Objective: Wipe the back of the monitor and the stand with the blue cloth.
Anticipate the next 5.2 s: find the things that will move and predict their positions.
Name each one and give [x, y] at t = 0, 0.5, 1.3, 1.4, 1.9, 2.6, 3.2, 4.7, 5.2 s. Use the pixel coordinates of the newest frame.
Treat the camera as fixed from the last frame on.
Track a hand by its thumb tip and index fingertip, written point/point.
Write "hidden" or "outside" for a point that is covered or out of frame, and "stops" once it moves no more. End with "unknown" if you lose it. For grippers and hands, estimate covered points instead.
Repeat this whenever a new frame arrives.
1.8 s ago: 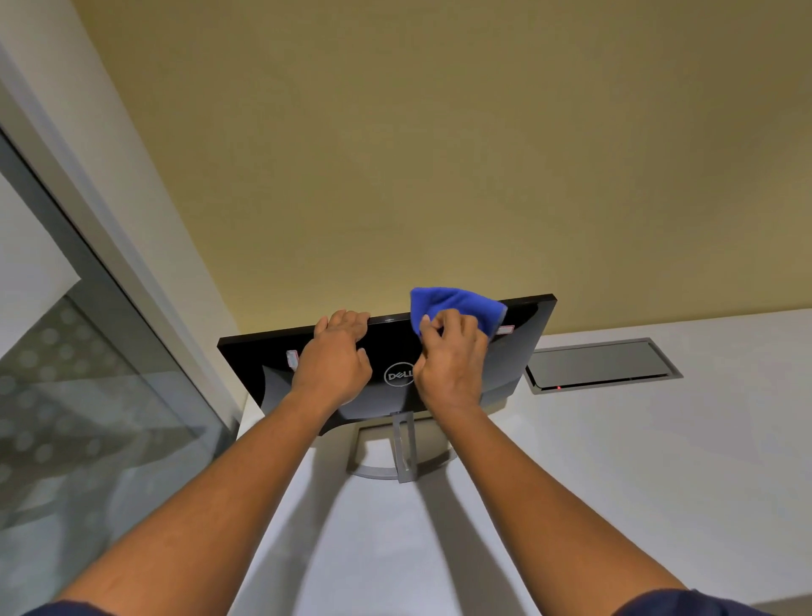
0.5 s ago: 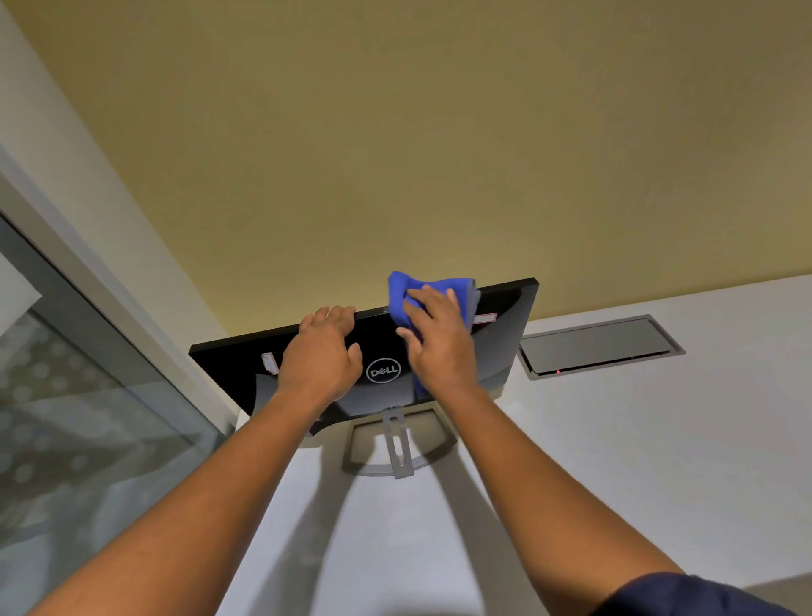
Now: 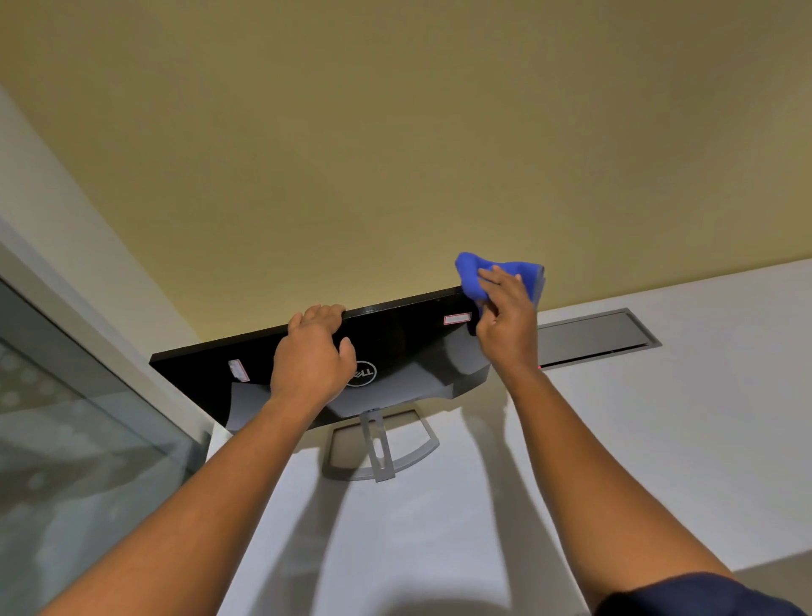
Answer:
blue cloth: [500, 278] [399, 306] [368, 346] [386, 353] [405, 344] [475, 310] [428, 329] [453, 392] [474, 368]
left hand: [343, 339]/[336, 307] [335, 357]/[338, 311] [333, 360]/[339, 309] [326, 362]/[336, 306] [326, 364]/[335, 306] [357, 355]/[338, 309] [357, 356]/[339, 311] [367, 351]/[343, 317] [363, 351]/[342, 320]
right hand: [492, 304]/[480, 279] [388, 330]/[373, 316] [370, 359]/[360, 345] [397, 348]/[394, 331] [398, 360]/[391, 342] [446, 319]/[458, 299] [419, 338]/[416, 320] [474, 381]/[484, 381] [461, 369]/[481, 362]

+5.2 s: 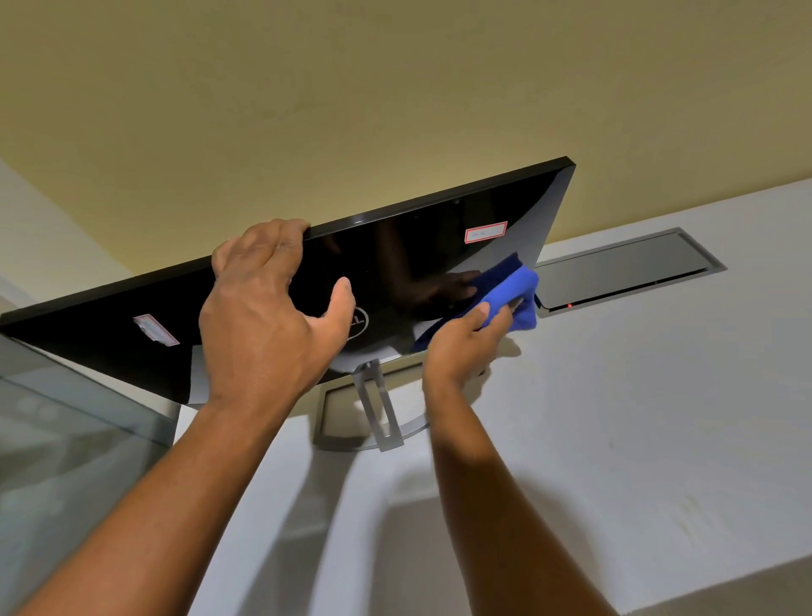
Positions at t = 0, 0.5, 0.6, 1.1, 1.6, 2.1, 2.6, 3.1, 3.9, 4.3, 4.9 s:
blue cloth: [502, 304] [573, 171] [564, 167] [482, 288] [394, 305] [379, 243] [413, 243] [338, 314] [245, 366] [263, 394] [318, 424]
left hand: [340, 280]/[305, 234] [328, 269]/[305, 228] [329, 268]/[306, 228] [315, 272]/[304, 223] [304, 281]/[301, 221] [281, 286]/[299, 230] [177, 318]/[164, 250] [150, 352]/[129, 261] [263, 526]/[259, 490] [290, 519]/[276, 487] [292, 518]/[276, 485]
right hand: [485, 305]/[511, 296] [530, 192]/[556, 157] [541, 189]/[583, 150] [442, 301]/[475, 264] [353, 344]/[361, 281] [349, 286]/[329, 226] [389, 286]/[376, 251] [324, 354]/[307, 333] [248, 399]/[227, 391] [264, 424]/[247, 412] [303, 442]/[307, 419]

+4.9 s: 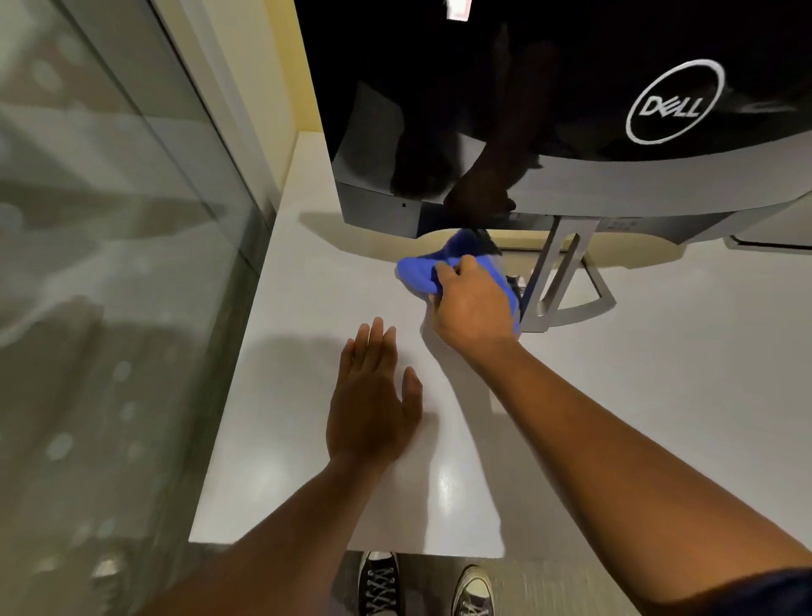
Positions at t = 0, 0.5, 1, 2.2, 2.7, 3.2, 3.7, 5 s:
blue cloth: [457, 277] [463, 289] [471, 310] [631, 298] [622, 303] [616, 329] [569, 306] [561, 330]
right hand: [436, 291]/[442, 268] [436, 305]/[441, 269] [447, 327]/[437, 278] [676, 295]/[686, 260] [591, 307]/[614, 276] [591, 335]/[579, 316] [573, 264]/[591, 247] [568, 300]/[571, 287]

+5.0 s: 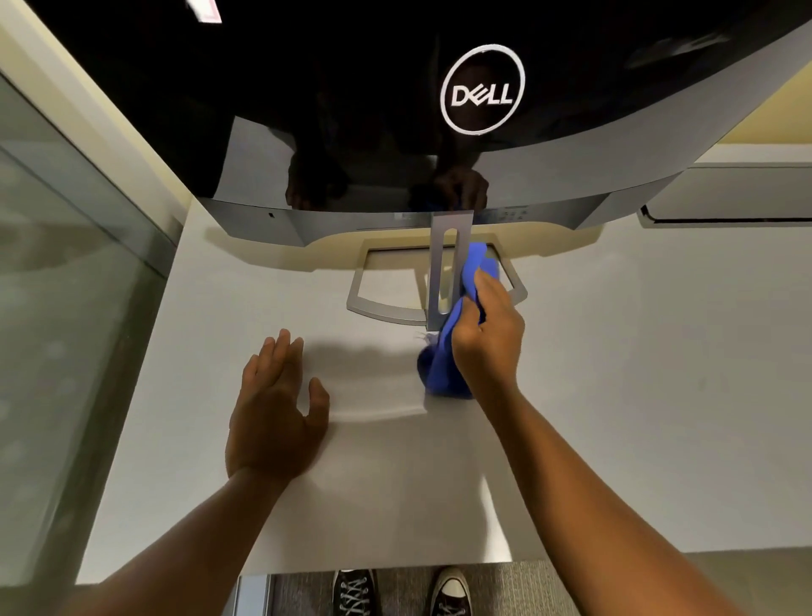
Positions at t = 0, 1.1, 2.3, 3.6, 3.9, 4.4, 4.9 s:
blue cloth: [462, 325] [471, 334] [552, 200] [469, 137] [497, 172] [333, 208] [407, 217]
right hand: [461, 295]/[471, 281] [447, 347]/[437, 325] [541, 193]/[556, 185] [423, 158]/[412, 119] [475, 170]/[469, 146] [311, 246]/[279, 214] [402, 249]/[383, 217]

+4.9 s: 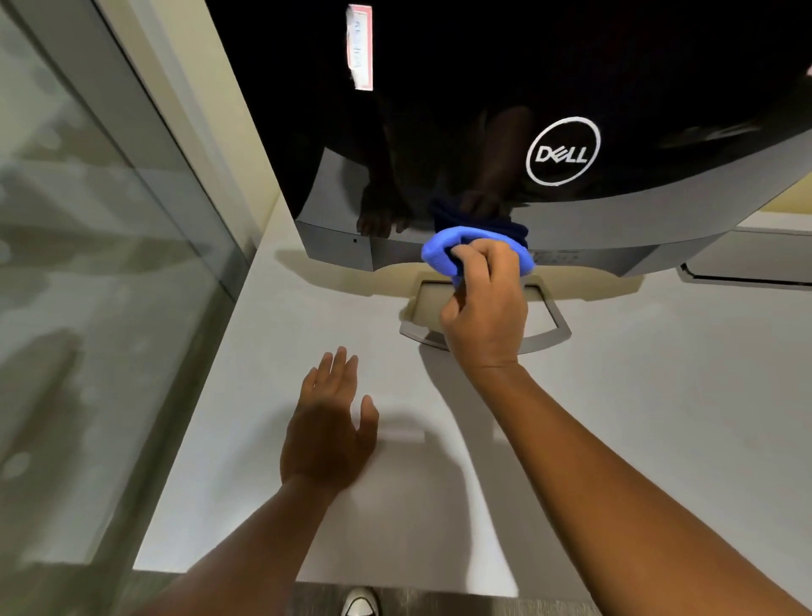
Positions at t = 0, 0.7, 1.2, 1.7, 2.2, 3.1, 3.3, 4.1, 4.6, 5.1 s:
blue cloth: [477, 251] [555, 295] [540, 339] [541, 329] [573, 323] [619, 250] [570, 228] [616, 191] [639, 99] outside
left hand: [367, 397]/[353, 361] [366, 400]/[350, 362] [367, 395]/[352, 354] [369, 396]/[351, 355] [367, 395]/[351, 355] [370, 392]/[352, 354] [374, 394]/[355, 354] [415, 337]/[407, 305] [556, 69]/[543, 5] [500, 14]/outside
right hand: [469, 280]/[454, 250] [549, 287]/[567, 271] [515, 332]/[535, 309] [551, 327]/[571, 327] [600, 303]/[605, 303] [644, 232]/[659, 227] [543, 229]/[548, 215] [598, 177]/[629, 150] [594, 103]/[596, 59] outside

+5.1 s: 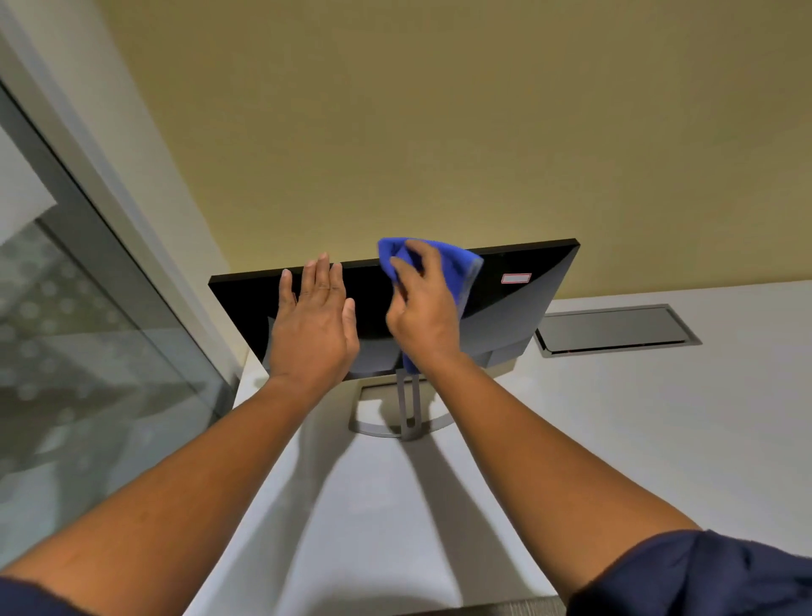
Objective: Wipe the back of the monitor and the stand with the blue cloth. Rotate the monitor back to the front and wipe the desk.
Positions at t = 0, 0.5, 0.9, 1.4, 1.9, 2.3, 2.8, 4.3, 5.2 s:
blue cloth: [429, 272] [531, 262] [385, 270] [251, 286] [218, 334] [296, 406] [472, 401] [637, 434] [681, 430]
left hand: [345, 302]/[328, 268] [341, 298]/[329, 266] [288, 290]/[270, 262] [227, 286]/[222, 258] [251, 259]/[276, 281] [352, 296]/[378, 331] [478, 348]/[478, 369] [593, 427]/[566, 414] [523, 356]/[523, 332]
right hand: [403, 281]/[394, 267] [500, 284]/[498, 249] [369, 293]/[360, 258] [264, 296]/[251, 282] [285, 283]/[270, 257] [353, 343]/[326, 320] [510, 385]/[527, 365] [642, 417]/[640, 410] [540, 340]/[530, 334]

